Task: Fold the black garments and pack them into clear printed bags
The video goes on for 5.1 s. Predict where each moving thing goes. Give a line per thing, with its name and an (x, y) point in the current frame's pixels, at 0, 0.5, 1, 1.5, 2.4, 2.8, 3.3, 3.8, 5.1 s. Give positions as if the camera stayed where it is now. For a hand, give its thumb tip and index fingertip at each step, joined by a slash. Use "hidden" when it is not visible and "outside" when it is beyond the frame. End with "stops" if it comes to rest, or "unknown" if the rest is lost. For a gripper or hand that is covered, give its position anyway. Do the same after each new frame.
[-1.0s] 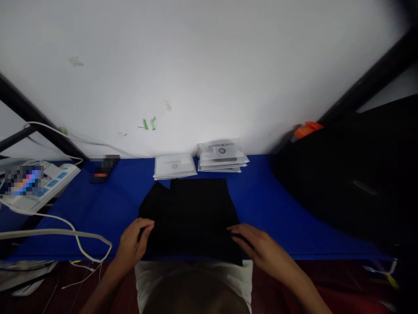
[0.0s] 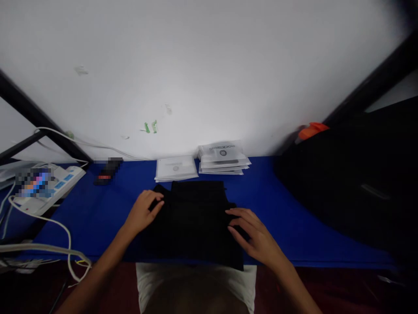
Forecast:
black garment: (195, 215) (192, 216) (190, 218) (165, 207) (181, 220) (197, 220) (207, 237) (211, 245) hidden
clear printed zip bag: (176, 167) (176, 167) (176, 167) (176, 167) (176, 167) (176, 167) (176, 167) (176, 170) (191, 208)
left hand: (163, 204)/(163, 200) (152, 211)/(155, 214) (152, 218)/(153, 208) (143, 191)/(135, 184) (181, 219)/(183, 212) (186, 220)/(192, 217) (172, 180)/(174, 179) (162, 183)/(172, 178) (187, 235)/(201, 216)
right hand: (231, 228)/(229, 227) (230, 218)/(222, 211) (228, 217)/(225, 209) (235, 219)/(229, 213) (235, 218)/(229, 215) (217, 227)/(217, 206) (222, 246)/(206, 236) (229, 252)/(204, 225) unknown

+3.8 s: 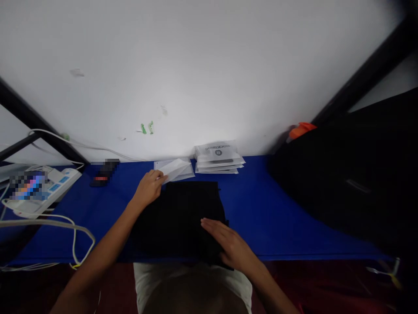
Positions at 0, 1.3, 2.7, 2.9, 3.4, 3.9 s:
clear printed zip bag: (172, 170) (187, 206) (182, 195) (178, 197) (195, 181) (214, 150)
left hand: (160, 183)/(169, 178) (184, 233)/(197, 214) (173, 197)/(176, 199) (152, 191)/(155, 194) (169, 206)/(171, 200) (175, 235)/(178, 215)

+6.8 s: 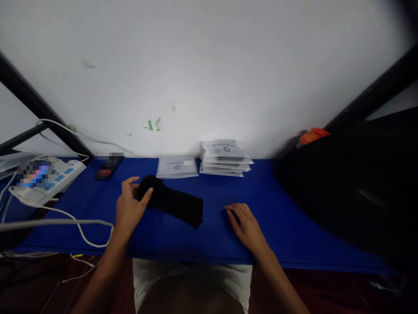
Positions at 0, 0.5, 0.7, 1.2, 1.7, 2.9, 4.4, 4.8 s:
black garment: (171, 201) (175, 201) (175, 203) (171, 221) (192, 215) (194, 238) (195, 208) (193, 203)
clear printed zip bag: (177, 167) (177, 167) (177, 167) (177, 167) (177, 167) (177, 168) (192, 199) (189, 198)
left hand: (151, 190)/(139, 180) (158, 193)/(147, 188) (154, 197)/(153, 189) (166, 240)/(167, 224) (185, 219)/(179, 197) (166, 179)/(170, 177) (182, 228)/(203, 210) (179, 222)/(199, 207)
right hand: (228, 212)/(224, 209) (228, 213)/(223, 211) (228, 214)/(223, 211) (228, 213)/(223, 211) (195, 222)/(205, 195) (192, 267)/(182, 235) (193, 210)/(184, 201) (193, 212)/(186, 209)

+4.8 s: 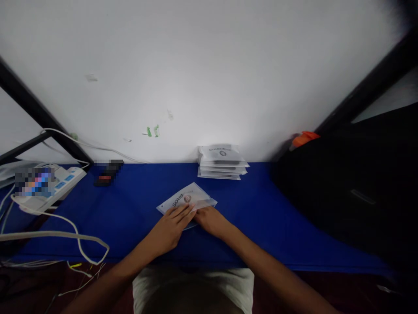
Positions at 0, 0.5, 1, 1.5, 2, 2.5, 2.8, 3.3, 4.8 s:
black garment: (191, 206) (190, 201) (197, 197) (199, 201) hidden hidden hidden hidden hidden
clear printed zip bag: (187, 201) (187, 199) (188, 200) (191, 202) (179, 205) (210, 152) (219, 152) (224, 150) (224, 150)
left hand: (177, 227)/(197, 211) (182, 223)/(197, 212) (174, 213)/(182, 213) (176, 219)/(186, 220) (153, 201)/(161, 202) (177, 200)/(179, 190) (190, 220)/(192, 214) (183, 192)/(185, 187) (184, 186)/(183, 178)
right hand: (192, 216)/(185, 213) (195, 210)/(186, 202) (186, 219)/(183, 210) (181, 220)/(178, 222) (208, 200)/(205, 202) (227, 164)/(213, 149) (223, 164)/(217, 151) (195, 186)/(188, 181) (194, 190)/(189, 184)

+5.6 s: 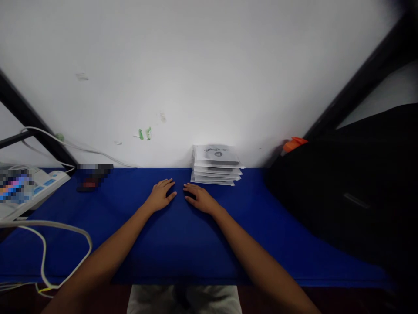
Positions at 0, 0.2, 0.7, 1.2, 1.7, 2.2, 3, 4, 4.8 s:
clear printed zip bag: (217, 154) (217, 154) (217, 154) (217, 154) (217, 154) (217, 154) (217, 154) (167, 202) (162, 193)

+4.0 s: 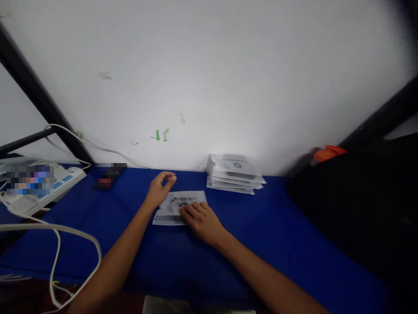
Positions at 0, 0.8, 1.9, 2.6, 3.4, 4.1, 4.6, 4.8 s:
black garment: hidden hidden hidden (191, 197) (187, 220) (202, 218) (200, 217) (204, 219)
clear printed zip bag: (181, 208) (176, 197) (191, 185) (187, 189) (184, 190) (182, 180) stops
left hand: (176, 177)/(175, 177) (199, 208)/(203, 204) (171, 184)/(167, 186) (183, 188)/(183, 189) (175, 195)/(182, 193) (175, 188)/(171, 182) (186, 191)/(180, 182) (211, 235)/(212, 201)
right hand: (185, 216)/(178, 212) (207, 208)/(202, 209) (213, 196)/(215, 201) (192, 209)/(183, 206) (195, 229)/(184, 226) (223, 207)/(217, 202) (215, 214)/(215, 214) (211, 224)/(208, 215)

